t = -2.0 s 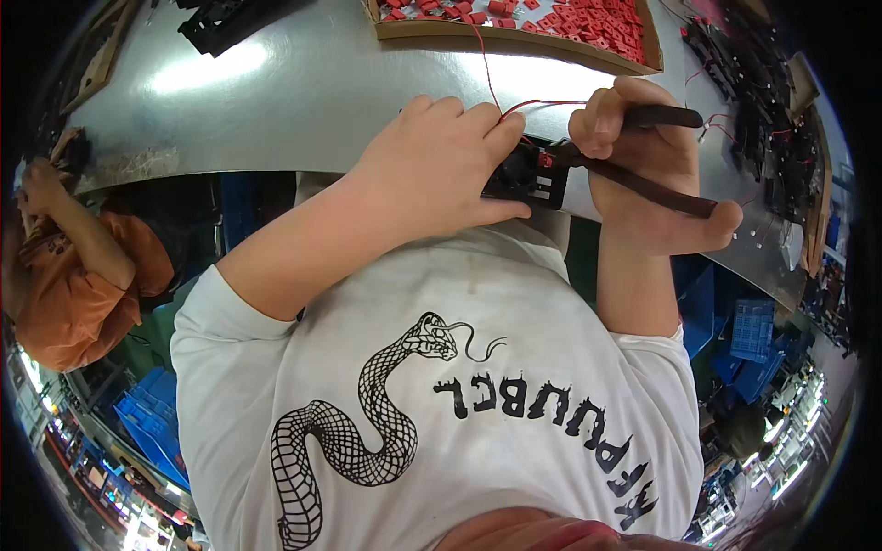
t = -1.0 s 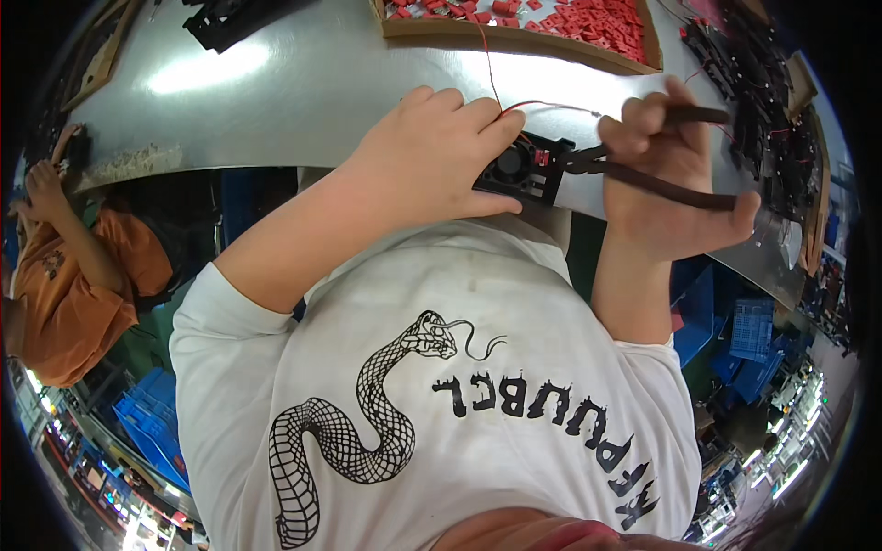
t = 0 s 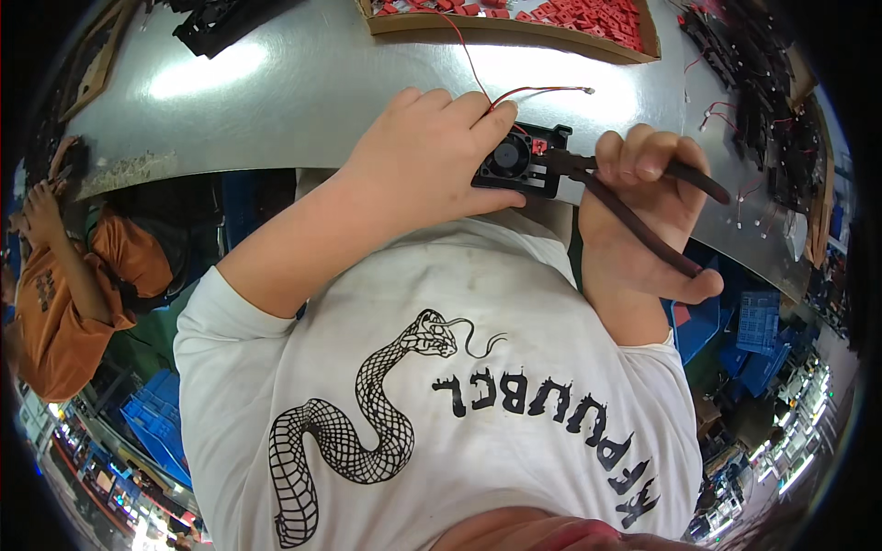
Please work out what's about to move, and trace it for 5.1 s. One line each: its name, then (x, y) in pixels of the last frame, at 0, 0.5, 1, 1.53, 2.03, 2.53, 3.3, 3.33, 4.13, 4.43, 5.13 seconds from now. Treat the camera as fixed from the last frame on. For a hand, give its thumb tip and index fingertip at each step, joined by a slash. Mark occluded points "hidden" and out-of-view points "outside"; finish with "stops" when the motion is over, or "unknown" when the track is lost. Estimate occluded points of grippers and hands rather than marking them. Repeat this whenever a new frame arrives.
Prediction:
dark-handled cutting pliers: (593, 174) (613, 145) (663, 124) (635, 109) stops
black fan bracket with wires: (499, 156) (494, 153) (233, 13) stops
black fan bracket with wires: hidden hidden hidden (697, 65) (559, 130) (365, 2) (417, 114) (418, 114) (469, 150) (464, 148) (458, 124)
small red connector with metal pins: hidden hidden hidden hidden hidden hidden hidden hidden (521, 132) (515, 129) (499, 111)
right hand: (722, 329)/(689, 136) (757, 198)/(682, 111) (591, 107)/(616, 59) (715, 72)/(722, 67) (579, 227)/(588, 228) (437, 122)/(413, 100) outside outside (524, 152)/(526, 121) (518, 148)/(511, 114) (511, 129)/(503, 103)

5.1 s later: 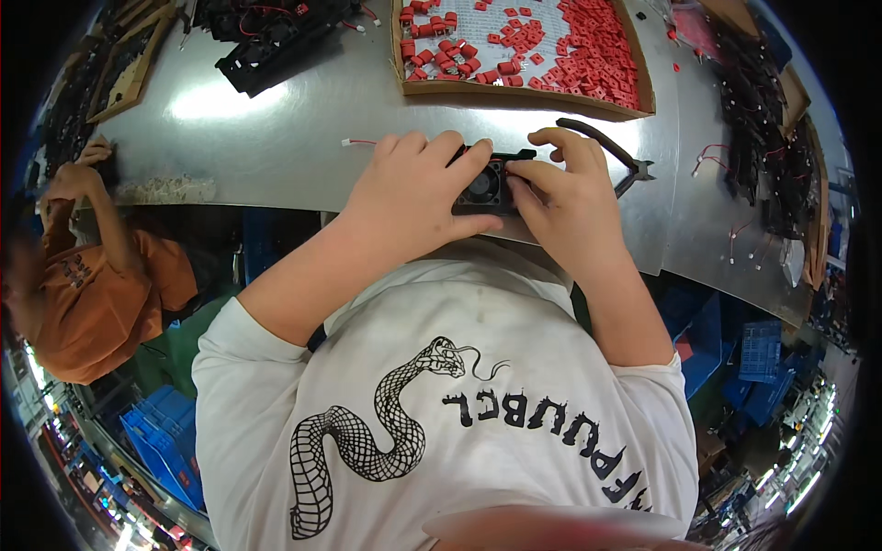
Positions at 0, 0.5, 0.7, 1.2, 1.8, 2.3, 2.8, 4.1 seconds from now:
dark-handled cutting pliers: (624, 164) (624, 164) (624, 164) (624, 164) (624, 164) (624, 164) (591, 218) (610, 190)
black fan bracket with wires: (475, 182) (471, 184) (468, 180) (475, 188) (474, 187) (476, 186) (481, 185) (509, 197)
small flat red plastic cap: hidden hidden (547, 77) (511, 173) (508, 172) (509, 173) (510, 174) (540, 187)
left hand: (485, 225)/(483, 150) (486, 222)/(477, 152) (482, 221)/(473, 150) (483, 225)/(480, 155) (484, 224)/(478, 155) (485, 224)/(478, 153) (491, 224)/(488, 152) (510, 235)/(517, 171)
right hand: (521, 187)/(515, 164) (543, 71)/(539, 58) (542, 93)/(544, 79) (514, 177)/(529, 171) (516, 179)/(535, 175) (514, 186)/(513, 163) (571, 245)/(581, 181) (751, 230)/(643, 171)

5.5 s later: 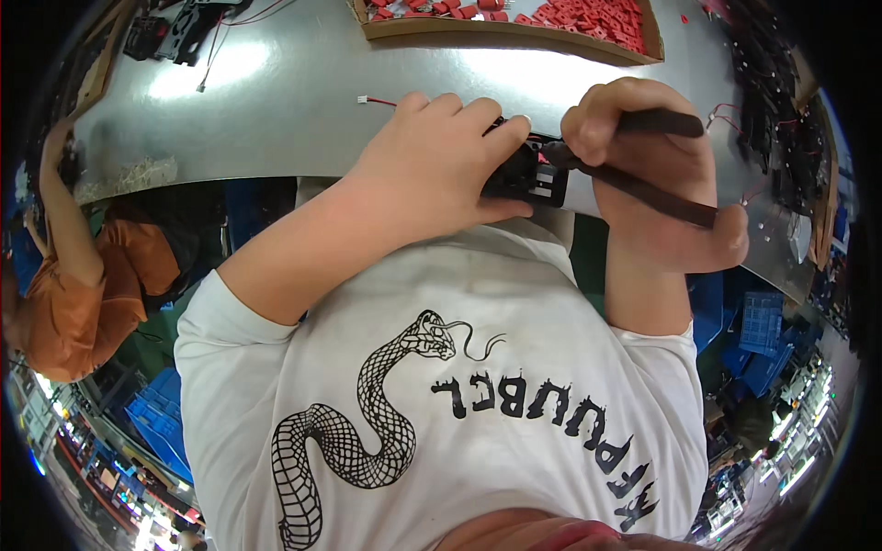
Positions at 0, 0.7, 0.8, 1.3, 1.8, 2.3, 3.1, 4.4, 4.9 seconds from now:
dark-handled cutting pliers: (593, 163) (589, 160) (619, 174) (592, 163) (640, 223) (599, 166) (594, 196) (627, 115) (627, 115)
black fan bracket with wires: (506, 168) (504, 167) (505, 167) (508, 170) (511, 173) (504, 167) (510, 169) outside outside
black fan bracket with wires: hidden hidden hidden hidden hidden hidden hidden (757, 139) (567, 193)
right hand: (765, 256)/(621, 88) (748, 259)/(614, 99) (743, 261)/(616, 132) (728, 271)/(603, 87) (740, 258)/(601, 246) (754, 245)/(688, 94) (721, 310)/(686, 199) (755, 179)/(760, 170) (671, 155)/(672, 159)

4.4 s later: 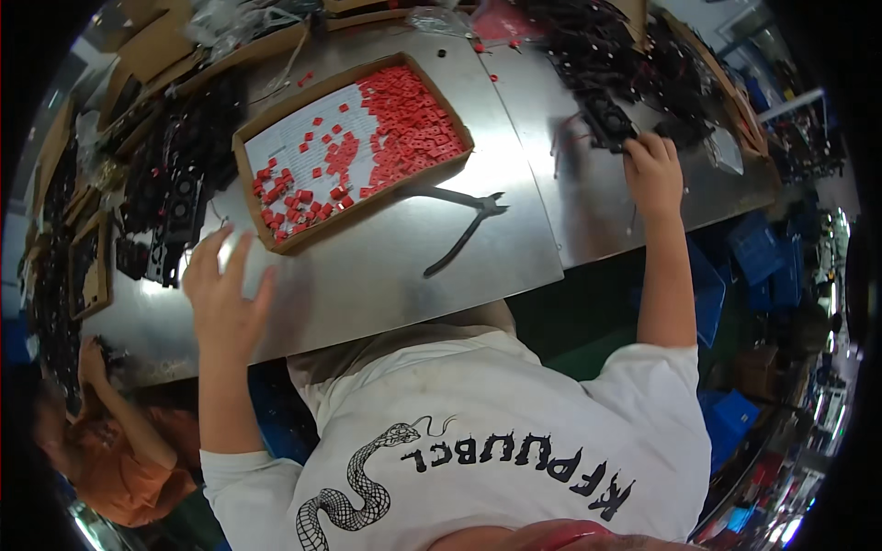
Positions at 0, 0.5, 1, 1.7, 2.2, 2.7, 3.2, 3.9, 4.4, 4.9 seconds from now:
black fan bracket with wires: (606, 120) (429, 303) (387, 310) (355, 313) (369, 318) (344, 288) (350, 292) (362, 297) (361, 289) (362, 289)
small red connector with metal pins: hidden hidden hidden hidden hidden hidden (406, 248) (387, 270) (374, 272) hidden
left hand: (265, 272)/(249, 231) (420, 327)/(426, 256) (390, 348)/(397, 274) (360, 332)/(341, 263) (376, 345)/(362, 289) (362, 310)/(319, 256) (379, 321)/(326, 258) (385, 329)/(338, 265) (380, 321)/(342, 259) (381, 318)/(348, 261)
right hand: (627, 155)/(625, 144) (485, 228)/(480, 234) (397, 235)/(336, 209) (416, 268)/(416, 265) (328, 216)/(325, 206) (364, 175)/(349, 162) (403, 258)/(391, 240) (405, 275)/(391, 261) (407, 273)/(401, 247) (386, 272)/(380, 262)

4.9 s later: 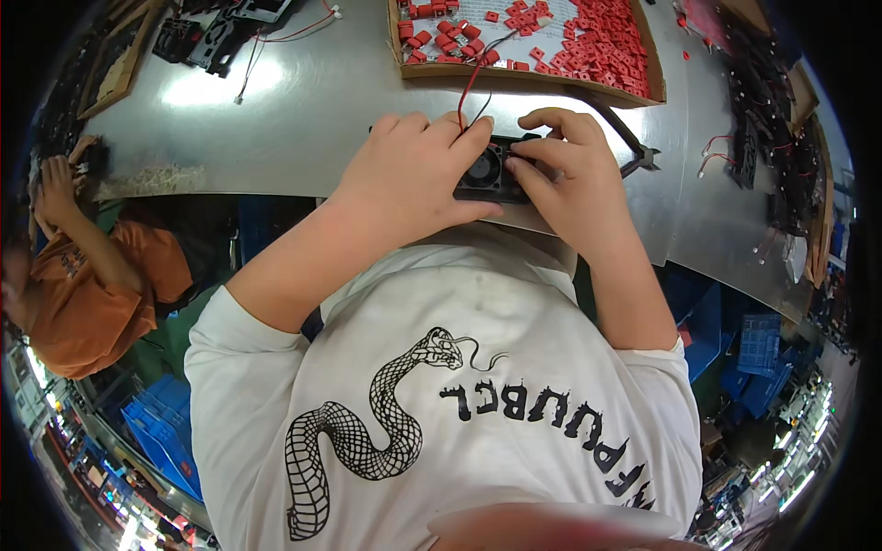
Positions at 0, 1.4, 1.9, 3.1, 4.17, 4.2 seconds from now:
dark-handled cutting pliers: (631, 153) (631, 153) (631, 153) (657, 192) (597, 179) (593, 178)
black fan bracket with wires: (481, 167) (483, 170) (484, 171) (486, 172) (493, 191) (494, 191)
small flat red plastic cap: hidden (514, 159) (515, 159) (517, 161) (525, 178) (526, 176)
left hand: (484, 209)/(481, 128) (486, 206)/(482, 129) (485, 207)/(482, 130) (489, 208)/(483, 131) (501, 218)/(495, 148) (500, 217)/(494, 146)
right hand: (519, 163)/(518, 149) (532, 172)/(521, 160) (533, 174)/(521, 165) (675, 202)/(647, 140) (694, 193)/(578, 151) (721, 198)/(600, 149)

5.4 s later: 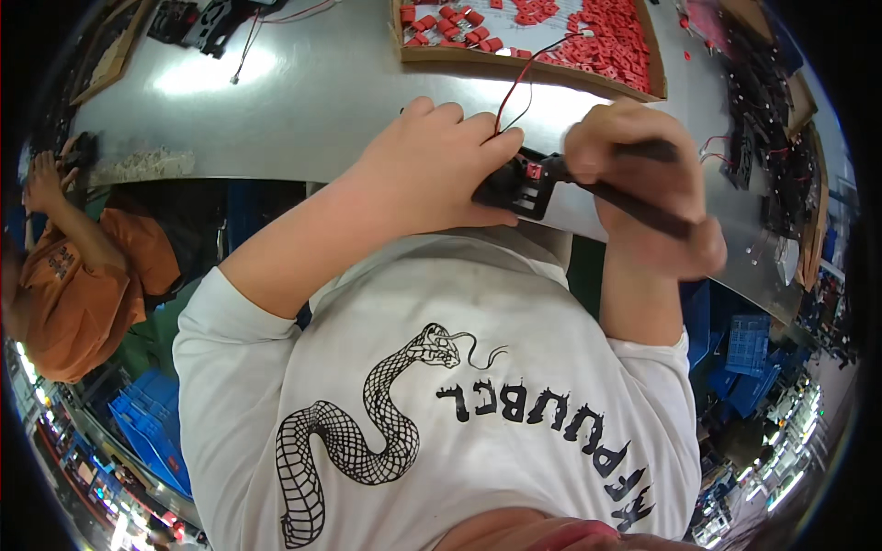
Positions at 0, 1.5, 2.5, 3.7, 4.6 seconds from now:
dark-handled cutting pliers: (595, 176) (586, 272) (586, 199) (589, 193) (613, 223)
black fan bracket with wires: (502, 180) (503, 184) (501, 179) (506, 183) (420, 59)
small flat red plastic cap: (533, 169) hidden (534, 173) (538, 174) (453, 45)
left hand: (498, 217)/(508, 143) (504, 224)/(511, 147) (505, 220)/(508, 142) (505, 220)/(514, 146) (431, 98)/(417, 15)
right hand: (708, 247)/(575, 115) (618, 358)/(574, 258) (673, 347)/(672, 242) (703, 328)/(687, 182) (576, 267)/(613, 175)

